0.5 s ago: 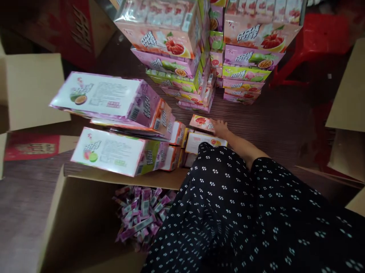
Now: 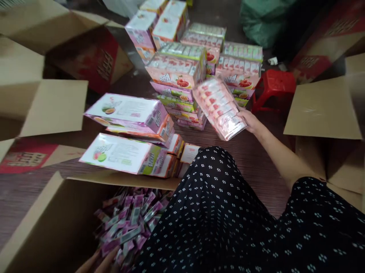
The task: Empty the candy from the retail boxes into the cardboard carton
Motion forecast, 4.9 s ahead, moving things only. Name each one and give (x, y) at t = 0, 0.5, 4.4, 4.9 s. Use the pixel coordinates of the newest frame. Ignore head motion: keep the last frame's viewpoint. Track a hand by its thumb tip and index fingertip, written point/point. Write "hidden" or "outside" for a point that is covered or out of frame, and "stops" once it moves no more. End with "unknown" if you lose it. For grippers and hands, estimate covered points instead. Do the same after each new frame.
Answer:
orange grapefruit candy box: (220, 108) (30, 265) (71, 245) (54, 240)
right hand: (233, 114)/(228, 110) (126, 182)/(137, 186) unknown

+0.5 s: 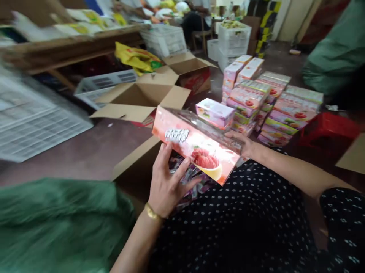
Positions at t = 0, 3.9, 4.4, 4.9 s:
orange grapefruit candy box: (195, 146) (167, 165) (167, 156) (178, 131)
left hand: (196, 173)/(192, 156) (139, 174)/(151, 177) (126, 178)/(149, 166) (189, 185)/(189, 174)

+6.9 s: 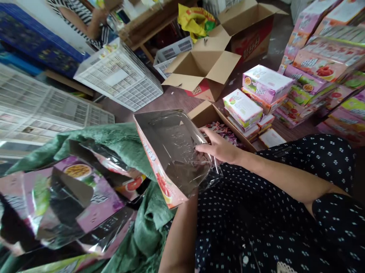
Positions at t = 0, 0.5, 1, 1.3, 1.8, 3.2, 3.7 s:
orange grapefruit candy box: (174, 155) (158, 177) outside hidden (72, 205) (142, 163) hidden
green woven sack: (86, 197) (86, 197) (86, 197) (86, 197) outside hidden (125, 186)
right hand: (193, 148)/(190, 135) (184, 180)/(167, 152) (187, 167)/(186, 152) (172, 191)/(178, 177) (169, 174)/(174, 175) unknown

